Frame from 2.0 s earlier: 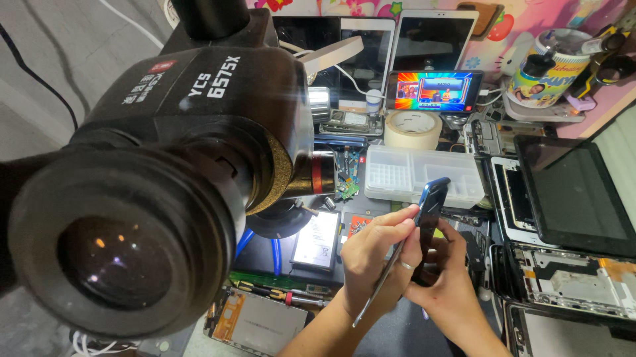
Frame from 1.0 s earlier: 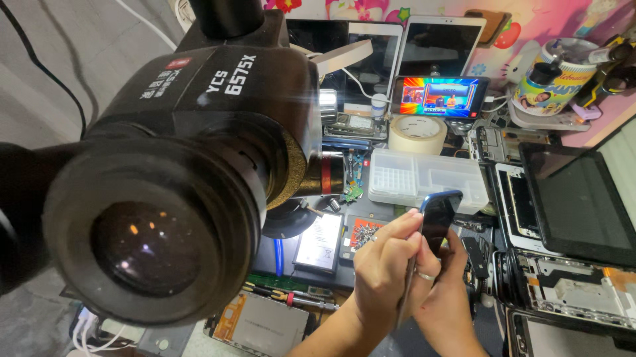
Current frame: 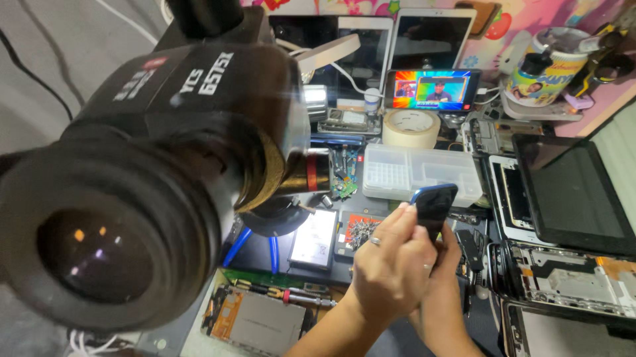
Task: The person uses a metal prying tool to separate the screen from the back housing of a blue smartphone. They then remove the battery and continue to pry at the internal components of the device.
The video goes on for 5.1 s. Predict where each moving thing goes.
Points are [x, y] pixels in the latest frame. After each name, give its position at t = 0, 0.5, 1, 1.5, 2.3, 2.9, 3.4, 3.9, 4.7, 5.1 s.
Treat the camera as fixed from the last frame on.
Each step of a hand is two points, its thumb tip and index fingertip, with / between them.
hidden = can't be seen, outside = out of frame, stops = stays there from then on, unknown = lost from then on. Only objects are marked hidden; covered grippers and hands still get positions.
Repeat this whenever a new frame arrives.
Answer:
smartphone body with screen and battery: [432, 223] [429, 233] [435, 232] [430, 238] [438, 232] [456, 244] [450, 253] [452, 246] [478, 234] [503, 231]
blue phone back housing: [414, 218] [412, 229] [415, 225] [406, 231] [410, 228] [424, 238] [415, 249] [434, 243] [427, 225] [433, 218]
flat metal prying tool: [379, 277] [375, 267] [407, 294] [407, 290] [409, 277] [393, 272] [366, 251] [381, 244] [409, 218] [398, 212]
left hand: [423, 232]/[417, 231] [413, 216]/[402, 218] [421, 228]/[414, 222] [410, 214]/[405, 216] [414, 209]/[407, 212] [424, 208]/[411, 214] [419, 209]/[411, 215] [416, 224]/[414, 234] [421, 222]/[415, 228] [420, 226]/[417, 212]
right hand: [424, 250]/[441, 228] [385, 277]/[442, 225] [408, 250]/[459, 222] [384, 271]/[453, 228] [409, 256]/[474, 218] [421, 286]/[496, 227] [415, 298]/[477, 235] [442, 288]/[454, 231] [509, 257]/[477, 237] [526, 264]/[494, 212]

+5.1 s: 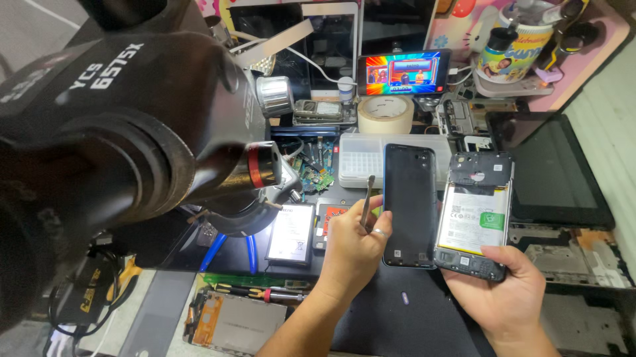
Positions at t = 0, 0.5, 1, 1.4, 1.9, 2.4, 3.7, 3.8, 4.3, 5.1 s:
smartphone body with screen and battery: [473, 215] [563, 210] [566, 208] [554, 211] [554, 210] [551, 210] [596, 221] [593, 225] [583, 224] [548, 228]
blue phone back housing: [409, 206] [391, 196] [413, 213] [401, 212] [420, 230] [376, 170] [390, 326] stops
flat metal prying tool: [367, 203] [368, 206] [358, 200] [366, 196] hidden hidden hidden hidden hidden [408, 347]
left hand: [388, 216]/[386, 202] [374, 206]/[371, 187] [391, 220]/[401, 210] [404, 234]/[425, 237] [382, 228]/[389, 211] [338, 197]/[336, 174] [392, 199]/[388, 204] [393, 199]/[391, 202] [400, 208]/[397, 207] [383, 343]/[393, 339]
right hand: [495, 249]/[465, 197] [582, 239]/[541, 178] [635, 232]/[552, 188] [623, 232]/[537, 187] [620, 224]/[537, 189] [596, 224]/[541, 181] outside/[592, 204] outside/[591, 205] outside/[578, 204] [583, 239]/[554, 206]

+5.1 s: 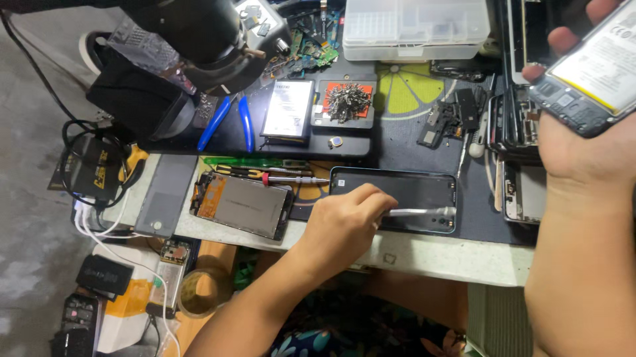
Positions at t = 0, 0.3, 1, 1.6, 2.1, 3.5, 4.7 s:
smartphone body with screen and battery: [601, 69] [592, 71] [582, 66] [582, 74] [588, 64] [539, 54] [472, 105]
flat metal prying tool: [407, 212] [383, 240] [387, 212] [401, 206] [416, 211] [391, 133] [395, 144]
left hand: [382, 210]/[391, 205] [355, 235]/[365, 222] [356, 214]/[364, 209] [386, 217]/[377, 211] [392, 215]/[386, 215] [386, 140]/[391, 95] [375, 138]/[388, 99]
right hand: outside/[615, 38] [635, 69]/[609, 39] [635, 67]/[597, 37] [625, 68]/[593, 39] outside/[595, 38] [614, 31]/[506, 32] [537, 86]/[453, 80]

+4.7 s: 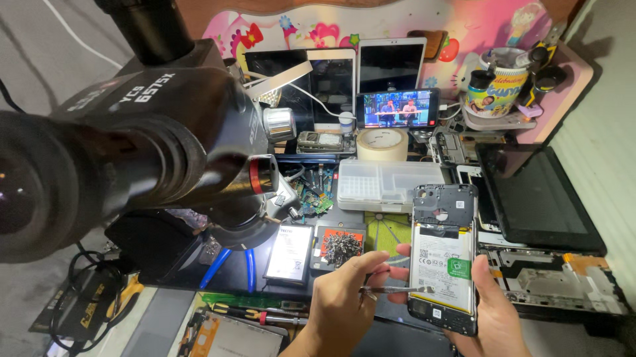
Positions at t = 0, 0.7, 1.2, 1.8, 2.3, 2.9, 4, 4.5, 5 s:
smartphone body with screen and battery: [443, 258] [443, 255] [447, 254] [524, 236] [554, 232] [560, 231] [551, 228] [451, 245] [432, 249]
flat metal prying tool: [388, 290] [392, 294] [403, 296] [388, 237] [373, 199] [370, 183] [371, 185] [377, 257] [343, 285]
left hand: [370, 280]/[380, 253] [384, 274]/[385, 255] [388, 274]/[391, 255] [371, 257]/[378, 243] [350, 219]/[358, 211] [348, 195]/[358, 189] [348, 181]/[353, 181] [395, 251]/[406, 248] [387, 258]/[385, 239]
right hand: [487, 253]/[426, 234] [490, 256]/[421, 236] [498, 249]/[428, 229] [561, 254]/[498, 206] [593, 259]/[524, 202] [602, 255]/[529, 198] [609, 254]/[521, 198] [495, 235]/[427, 222] [480, 237]/[416, 231]

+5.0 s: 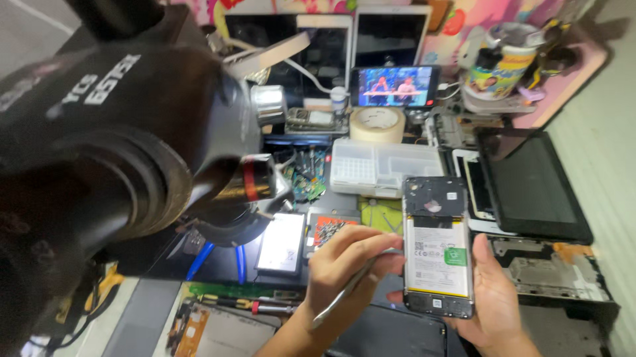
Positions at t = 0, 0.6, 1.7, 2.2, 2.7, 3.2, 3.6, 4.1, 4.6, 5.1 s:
smartphone body with screen and battery: [437, 246] [439, 252] [540, 226] [556, 225] [558, 227] [532, 239] [493, 254] [494, 257] [501, 253] [508, 241]
flat metal prying tool: [346, 289] [344, 281] [382, 224] [379, 224] [379, 225] [383, 231] [386, 236] stops
silver precision screwdriver with red cap: [277, 307] [277, 307] [277, 307] [277, 307] [277, 307] [277, 307] [277, 307] [269, 313] [330, 310] [421, 286]
left hand: [393, 259]/[392, 240] [387, 251]/[382, 245] [391, 264]/[388, 250] [404, 271]/[398, 267] [422, 285]/[410, 273] [412, 272]/[411, 261] [276, 339]/[285, 322] [316, 328]/[312, 324] [329, 312]/[331, 305] [409, 259]/[406, 247]
right hand: [489, 235]/[422, 227] [484, 239]/[423, 236] [614, 255]/[530, 207] [624, 255]/[541, 211] [632, 255]/[548, 211] [568, 238]/[528, 217] [490, 238]/[485, 220] [504, 230]/[492, 218] [526, 232]/[504, 218] [573, 249]/[479, 208]

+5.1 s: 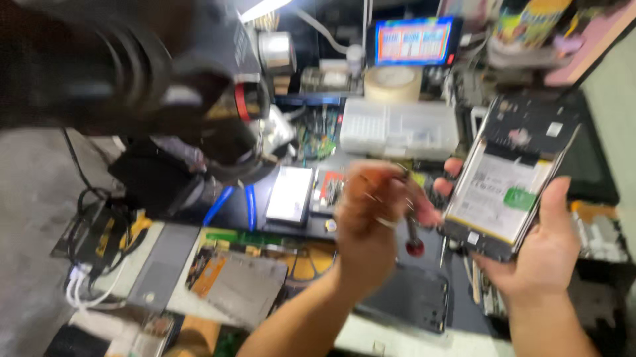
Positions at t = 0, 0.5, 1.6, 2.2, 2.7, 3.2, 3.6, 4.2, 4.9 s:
smartphone body with screen and battery: [509, 178] [489, 200] [480, 182] [415, 233] [416, 227] stops
silver precision screwdriver with red cap: [411, 220] [457, 321] [411, 201] [376, 178] [351, 187] [362, 192] [364, 194] [367, 196] [360, 199]
left hand: [399, 191]/[396, 180] [425, 334]/[435, 316] [365, 229]/[402, 195] [352, 192]/[347, 174] [344, 193]/[328, 173] [360, 198]/[349, 180] [363, 202]/[361, 183] [368, 200]/[355, 188] [367, 205]/[362, 180]
right hand: [574, 178]/[483, 150] [503, 179]/[484, 158] [554, 170]/[459, 154] [456, 191]/[389, 202] [455, 184]/[392, 190] [472, 179]/[397, 185] [481, 185]/[400, 191] [478, 185]/[401, 190] [475, 187]/[402, 197]

